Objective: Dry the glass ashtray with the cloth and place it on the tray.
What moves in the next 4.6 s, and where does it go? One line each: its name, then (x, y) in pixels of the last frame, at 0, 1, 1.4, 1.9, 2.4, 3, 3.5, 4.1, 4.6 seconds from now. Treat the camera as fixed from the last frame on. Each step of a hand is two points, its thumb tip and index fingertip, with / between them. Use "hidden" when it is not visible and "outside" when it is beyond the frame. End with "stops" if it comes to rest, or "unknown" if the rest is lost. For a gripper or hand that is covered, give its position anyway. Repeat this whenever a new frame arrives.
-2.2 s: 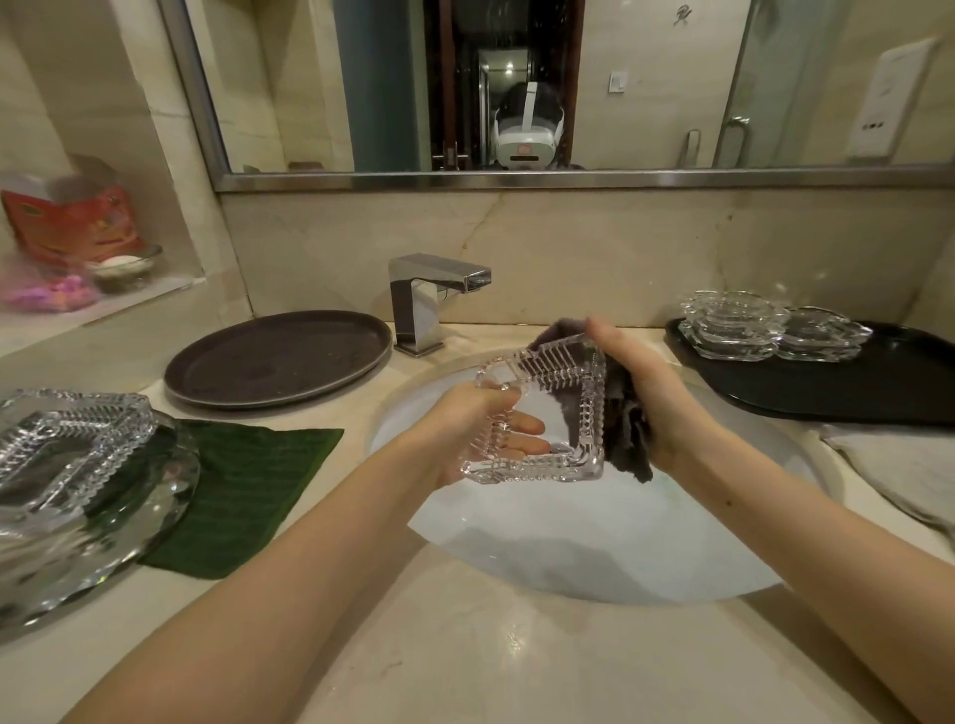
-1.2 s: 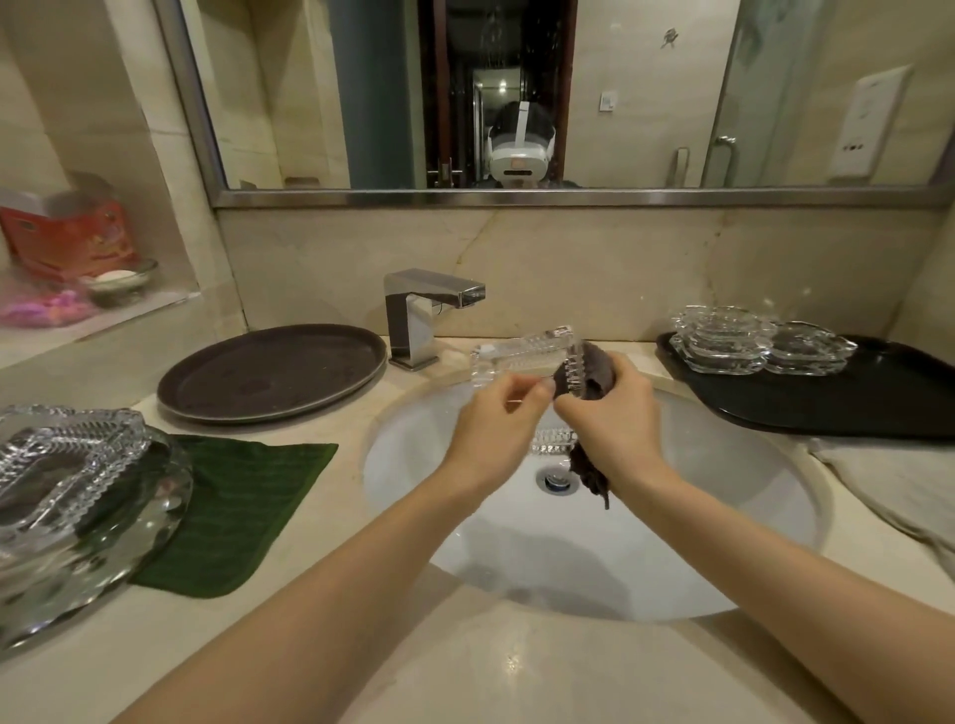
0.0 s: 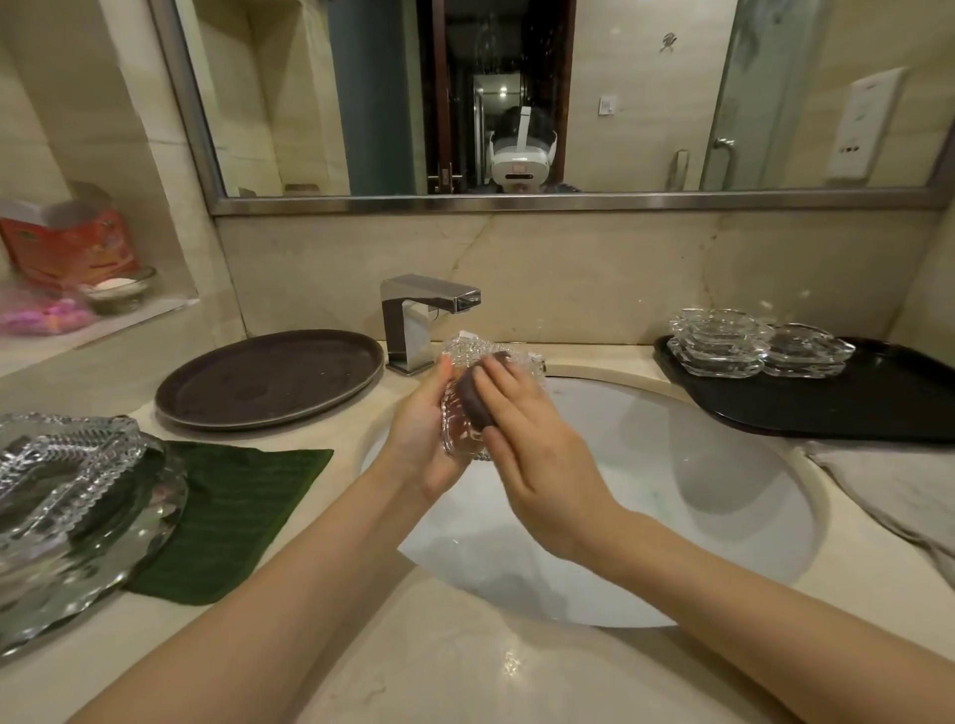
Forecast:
square ribbed glass ashtray: (480, 385) (469, 386) (486, 389) (501, 404) (513, 404) (499, 405) (497, 406) (505, 404) (531, 380)
dark grey cloth: (477, 391) (471, 386) (547, 436) (562, 445) (590, 434) (497, 443) (526, 446) (532, 404) (662, 438)
left hand: (452, 355)/(506, 363) (435, 361)/(486, 365) (427, 362)/(479, 360) (445, 362)/(493, 365) (467, 372)/(503, 374) (479, 353)/(547, 408) (482, 439)/(494, 381) (480, 440)/(499, 380) (510, 392)/(525, 366)
right hand: (483, 424)/(473, 366) (486, 437)/(449, 388) (567, 369)/(541, 364) (557, 371)/(528, 390) (563, 348)/(515, 388) (475, 465)/(482, 447) (530, 460)/(522, 462) (562, 441)/(538, 422) (587, 342)/(614, 374)

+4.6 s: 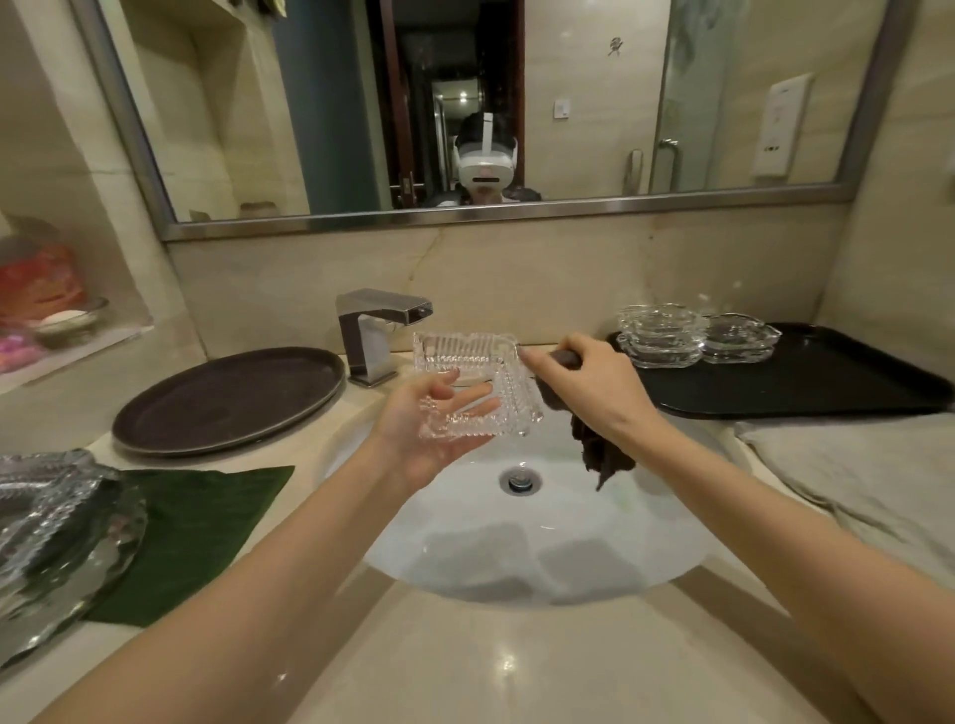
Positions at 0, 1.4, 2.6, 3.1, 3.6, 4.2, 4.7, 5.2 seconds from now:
square ribbed glass ashtray: (476, 385) (695, 384) hidden hidden hidden (683, 377) stops
square ribbed glass ashtray: (36, 511) (36, 511) (36, 511) outside outside (420, 356) (473, 362) (448, 402)
dark grey cloth: (594, 430) (735, 364) (301, 439) (173, 512) (229, 460) (533, 415) (549, 410) (552, 406)
left hand: (455, 398)/(471, 372) (659, 370)/(637, 353) (135, 389)/(140, 375) outside outside (419, 360)/(423, 325) (431, 362)/(455, 328) (425, 415)/(428, 402)
right hand: (521, 347)/(549, 374) (704, 359)/(746, 381) (238, 367)/(215, 375) (13, 474)/(102, 470) (94, 403)/(146, 415) (469, 383)/(466, 369) (510, 371)/(504, 336) (525, 331)/(540, 344)

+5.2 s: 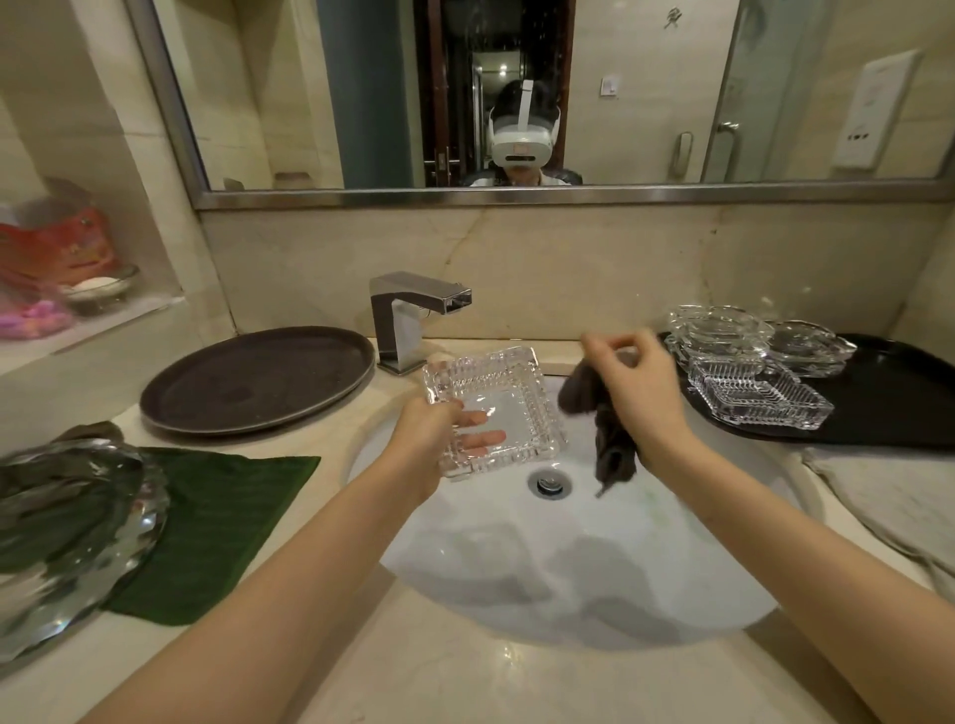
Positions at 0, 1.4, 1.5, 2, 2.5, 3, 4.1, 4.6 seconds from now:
square ribbed glass ashtray: (494, 409) (494, 443) (484, 442) (495, 437) (526, 484) (524, 461) (512, 423) (515, 422)
dark grey cloth: (604, 418) (523, 429) (552, 423) (527, 417) (554, 421) (599, 467) (549, 444) (585, 425)
left hand: (461, 415)/(464, 399) (479, 377)/(472, 386) (479, 372)/(477, 395) (465, 396)/(466, 388) (500, 415)/(515, 396) (501, 421)/(503, 399) (505, 438)/(524, 445) (545, 436)/(570, 464)
right hand: (580, 332)/(596, 348) (540, 464)/(516, 454) (521, 463)/(481, 437) (543, 439)/(538, 458) (518, 389)/(494, 386) (549, 405)/(543, 439) (543, 349)/(497, 379) (541, 341)/(540, 380)

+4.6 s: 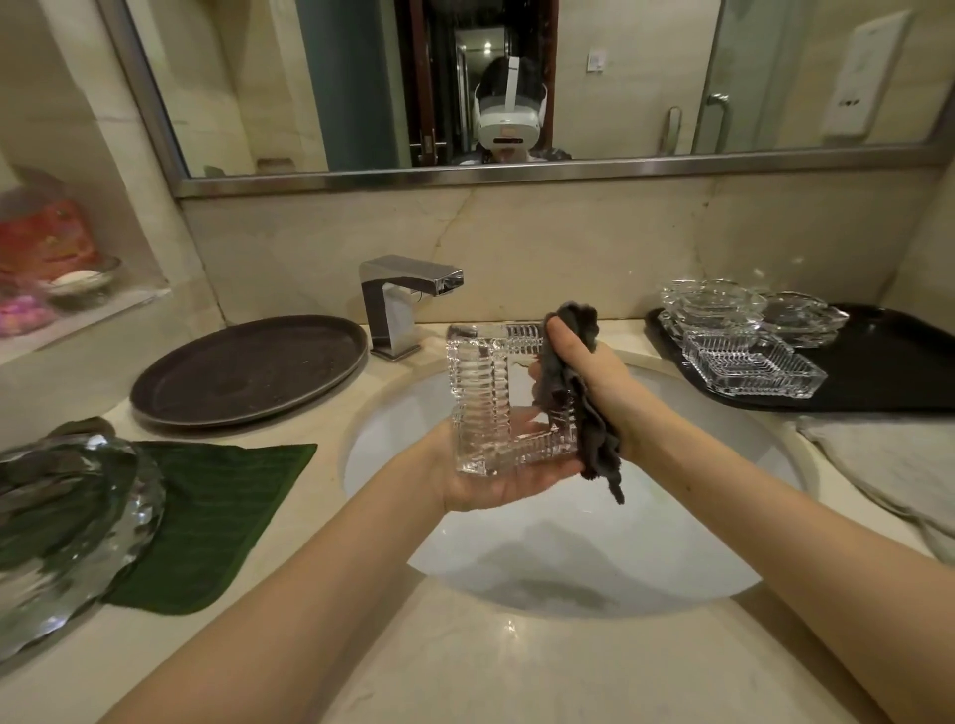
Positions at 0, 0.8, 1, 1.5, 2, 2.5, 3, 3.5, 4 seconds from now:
square ribbed glass ashtray: (512, 399) (515, 434) (516, 442) (509, 430) (469, 383) (480, 387) (489, 419) (487, 386) (519, 395)
dark grey cloth: (582, 400) (493, 420) (513, 405) (518, 393) (481, 413) (484, 411) (503, 364) (535, 427) (561, 418)
left hand: (542, 413)/(568, 441) (473, 365)/(522, 363) (485, 360)/(529, 356) (487, 360)/(531, 365) (452, 351)/(502, 370) (432, 348)/(499, 364) (453, 349)/(506, 349) (420, 337)/(486, 351) (493, 335)/(497, 356)
right hand: (535, 318)/(535, 358) (471, 385)/(480, 319) (505, 379)/(513, 301) (503, 394)/(519, 356) (479, 436)/(465, 415) (491, 416)/(472, 395) (483, 386)/(454, 347) (528, 359)/(508, 364) (558, 325)/(541, 360)

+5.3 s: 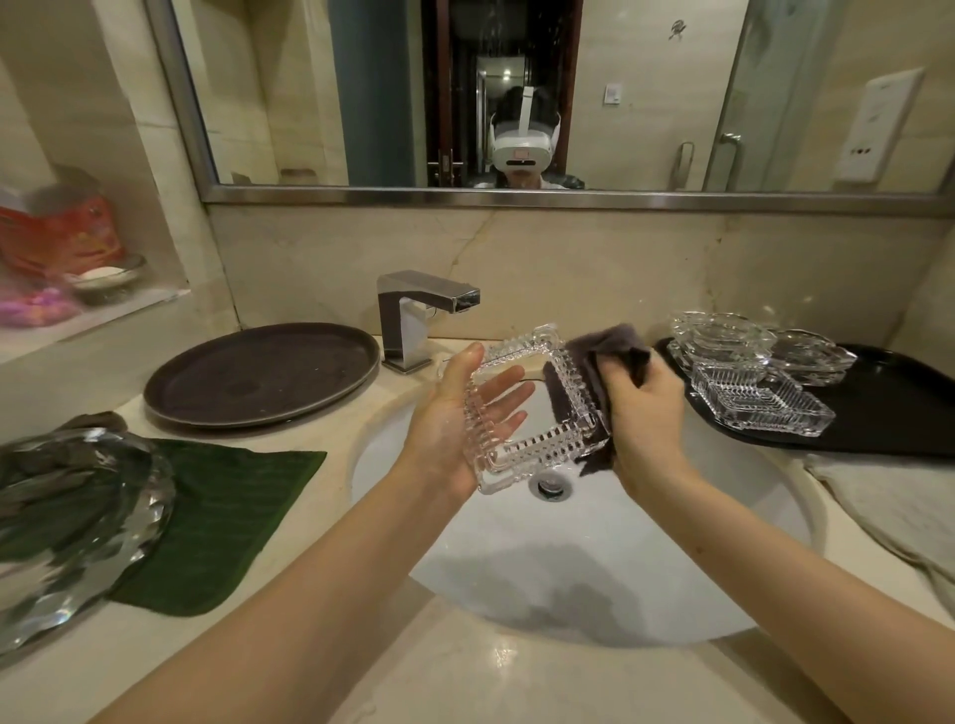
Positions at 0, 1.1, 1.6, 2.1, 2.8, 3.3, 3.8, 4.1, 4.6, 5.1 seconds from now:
square ribbed glass ashtray: (534, 408) (483, 410) (512, 396) (520, 429) (516, 427) (562, 385) (840, 380) outside (888, 389) (872, 401)
dark grey cloth: (597, 385) (538, 400) (562, 435) (549, 426) (556, 448) (650, 416) (917, 424) outside (940, 377) (917, 384)
left hand: (487, 345)/(499, 348) (468, 355)/(486, 366) (476, 360)/(484, 371) (472, 355)/(464, 398) (477, 354)/(463, 387) (549, 320)/(509, 348) (873, 385)/(795, 352) (946, 371)/(882, 349) (878, 404)/(819, 351) (864, 413)/(813, 367)
right hand: (601, 347)/(595, 349) (536, 391)/(513, 373) (559, 362)/(531, 367) (545, 362)/(530, 362) (551, 360)/(532, 385) (623, 334)/(619, 362) (796, 372)/(810, 387) (944, 351)/outside (912, 386)/(920, 393) (889, 399)/(925, 407)

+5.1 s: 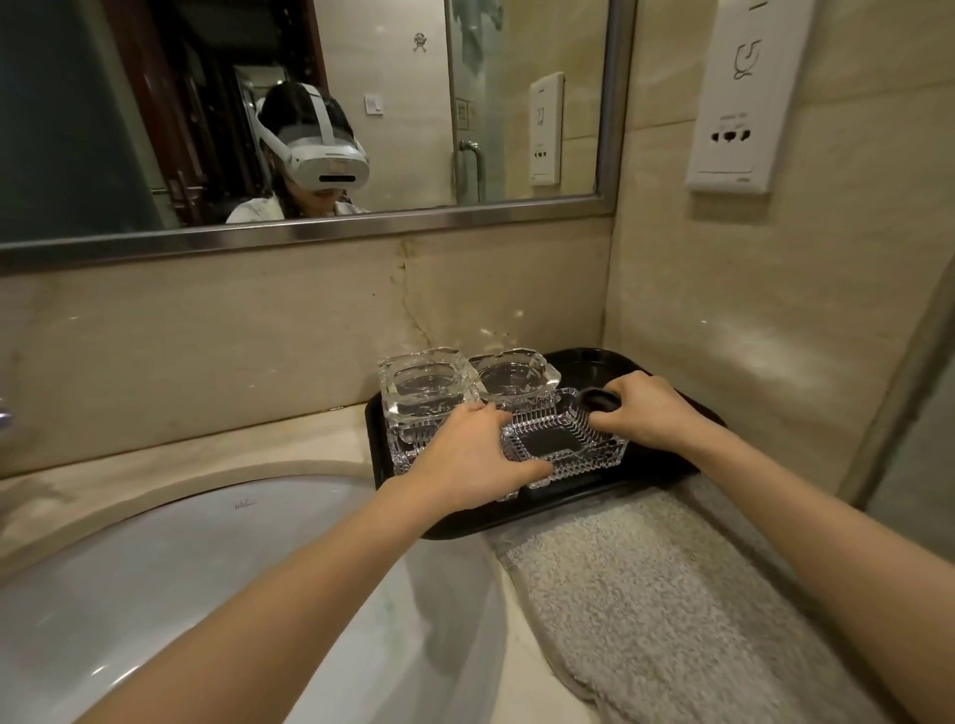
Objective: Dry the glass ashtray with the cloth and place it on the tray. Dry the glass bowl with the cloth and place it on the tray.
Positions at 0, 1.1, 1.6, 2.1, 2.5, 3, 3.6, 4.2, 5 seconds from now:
square ribbed glass ashtray: (561, 437) (507, 500) stops
dark grey cloth: (604, 400) outside outside outside outside outside (146, 551) (123, 497) (152, 590)
left hand: (553, 458)/(513, 403) outside unknown
right hand: (588, 419)/(613, 425) outside outside unknown

